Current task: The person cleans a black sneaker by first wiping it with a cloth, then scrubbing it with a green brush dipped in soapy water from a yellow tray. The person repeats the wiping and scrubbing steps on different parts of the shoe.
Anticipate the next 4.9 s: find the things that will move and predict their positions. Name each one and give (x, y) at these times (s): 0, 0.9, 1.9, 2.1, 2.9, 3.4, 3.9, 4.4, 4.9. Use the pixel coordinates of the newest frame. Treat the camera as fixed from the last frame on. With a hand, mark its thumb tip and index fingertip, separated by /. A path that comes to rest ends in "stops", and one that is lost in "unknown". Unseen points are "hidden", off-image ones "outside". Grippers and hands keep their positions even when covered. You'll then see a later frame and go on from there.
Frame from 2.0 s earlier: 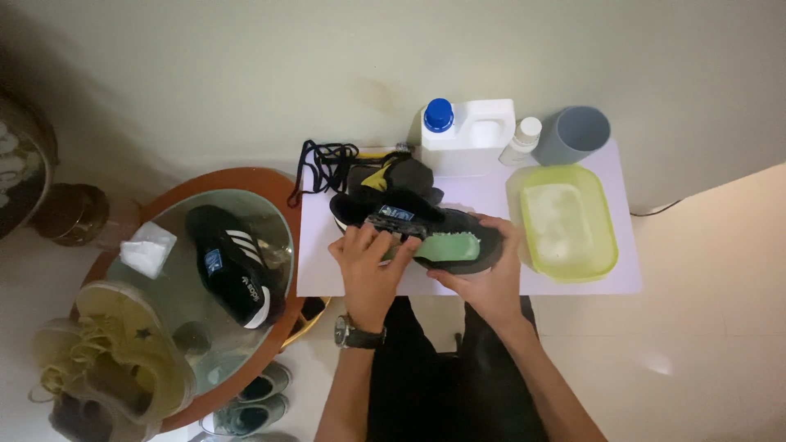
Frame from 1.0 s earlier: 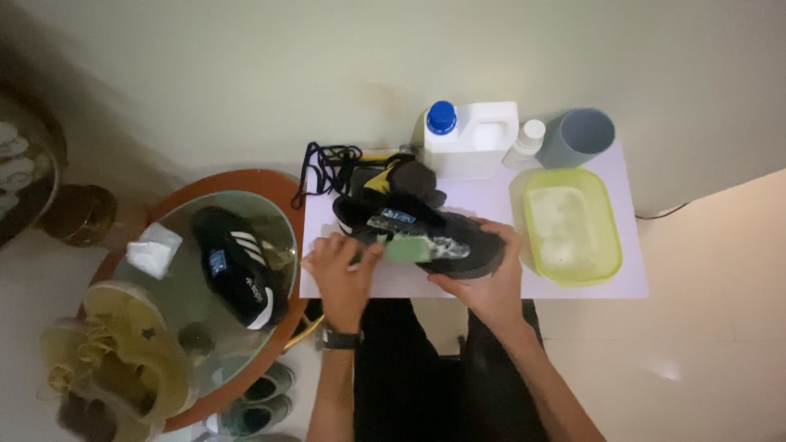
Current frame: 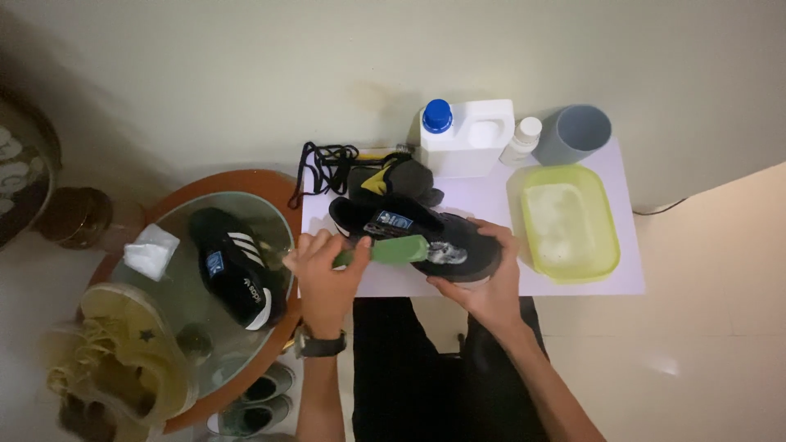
green scrub brush: (370, 253) (393, 259) (400, 259) (394, 262) (389, 250) (400, 251) (406, 247) (398, 245) (396, 254)
left hand: (365, 236)/(348, 266) (376, 240)/(362, 277) (385, 240)/(371, 277) (380, 242)/(366, 282) (386, 246)/(366, 268) (399, 246)/(379, 264) (403, 242)/(385, 262) (398, 240)/(383, 263) (388, 252)/(384, 279)
right hand: (428, 281)/(482, 233) (426, 284)/(480, 236) (425, 283)/(480, 237) (427, 282)/(480, 235) (434, 273)/(488, 225) (434, 274)/(488, 225) (435, 272)/(491, 225) (438, 265)/(493, 225) (441, 256)/(495, 219)

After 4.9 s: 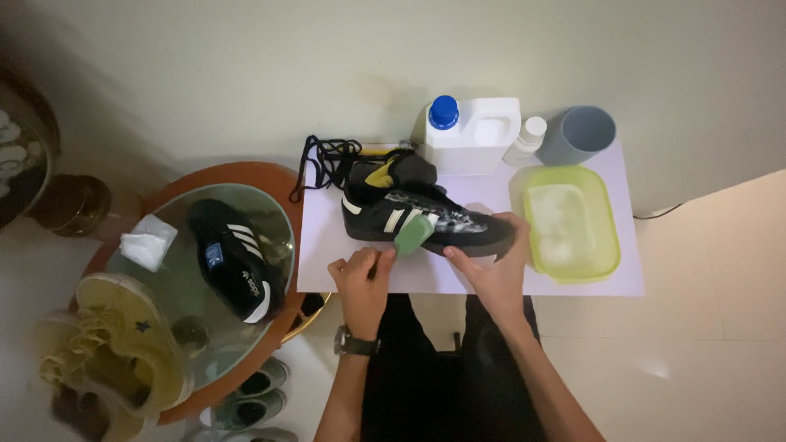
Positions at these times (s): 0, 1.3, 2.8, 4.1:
green scrub brush: (398, 249) (407, 241) stops
left hand: (390, 247)/(385, 275) (405, 242)/(397, 268) stops

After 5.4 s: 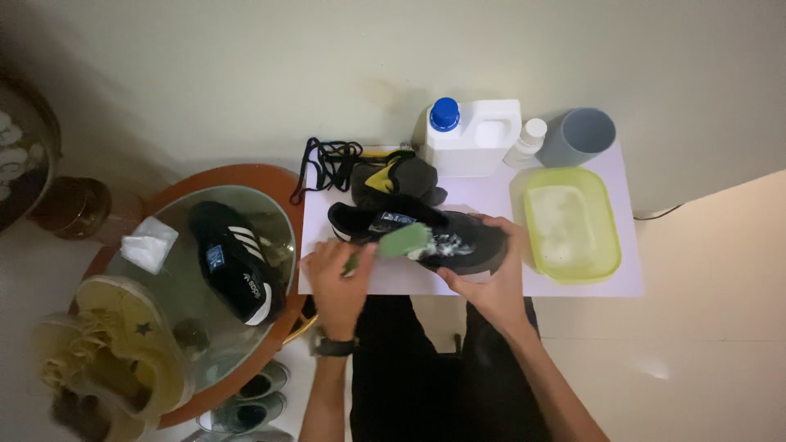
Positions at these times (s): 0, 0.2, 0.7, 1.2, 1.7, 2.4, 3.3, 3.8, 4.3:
green scrub brush: (379, 249) (356, 246) (353, 249) (359, 252) (369, 253) (348, 239) (408, 245) (392, 240) (374, 239)
left hand: (374, 246)/(360, 264) (348, 241)/(342, 267) (340, 247)/(339, 281) (349, 253)/(348, 283) (362, 255)/(355, 275) (342, 228)/(333, 244) (404, 232)/(387, 245) (389, 227)/(373, 237) (369, 228)/(357, 241)

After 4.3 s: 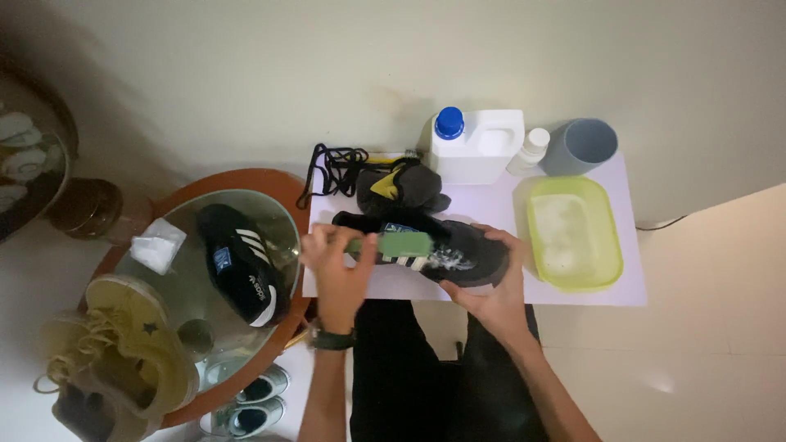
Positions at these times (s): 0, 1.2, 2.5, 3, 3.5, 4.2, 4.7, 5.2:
green scrub brush: (378, 244) (372, 256) (404, 268) (415, 271) (414, 275) (403, 269) (384, 262) (390, 250)
left hand: (373, 234)/(362, 246) (365, 246)/(359, 260) (394, 255)/(385, 275) (403, 257)/(391, 285) (411, 268)/(399, 276) (396, 263)/(386, 267) (379, 257)/(369, 265) (385, 258)/(373, 255)
right hand: (440, 283)/(489, 237) (441, 292)/(490, 244) (437, 291)/(488, 244) (438, 291)/(489, 244) (439, 293)/(482, 244) (439, 291)/(483, 242) (446, 293)/(487, 242) (462, 293)/(488, 237)

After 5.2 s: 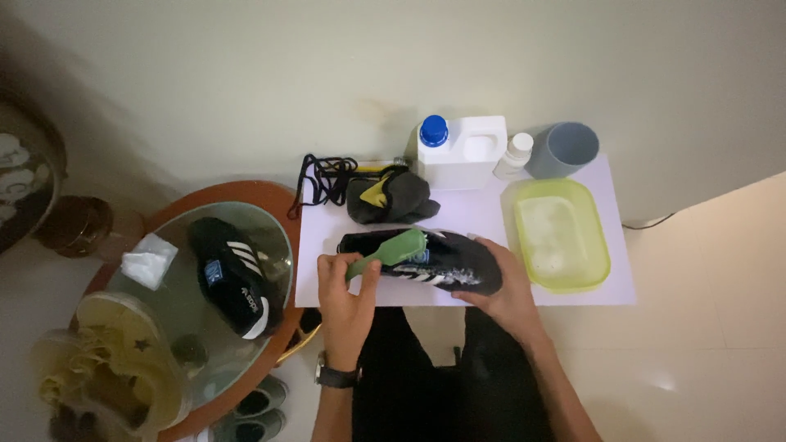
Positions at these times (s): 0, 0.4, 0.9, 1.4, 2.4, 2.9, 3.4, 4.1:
green scrub brush: (378, 255) (383, 254) (444, 228) (543, 231) (531, 233) stops
grey and yellow cloth: (389, 196) (389, 196) (389, 196) (389, 196) (394, 198) (395, 190) (328, 223) (391, 265)
left hand: (374, 264)/(363, 262) (383, 266)/(370, 261) (434, 234)/(420, 226) (541, 219)/(526, 219) (394, 201)/(387, 191) (393, 195)/(397, 177) (312, 213)/(298, 199) (401, 275)/(389, 264)
right hand: (453, 296)/(477, 240) (452, 293)/(476, 238) (541, 271)/(542, 229) (597, 270)/(614, 220) (474, 242)/(449, 223) (404, 207)/(395, 170) (463, 269)/(459, 228) (448, 301)/(472, 246)

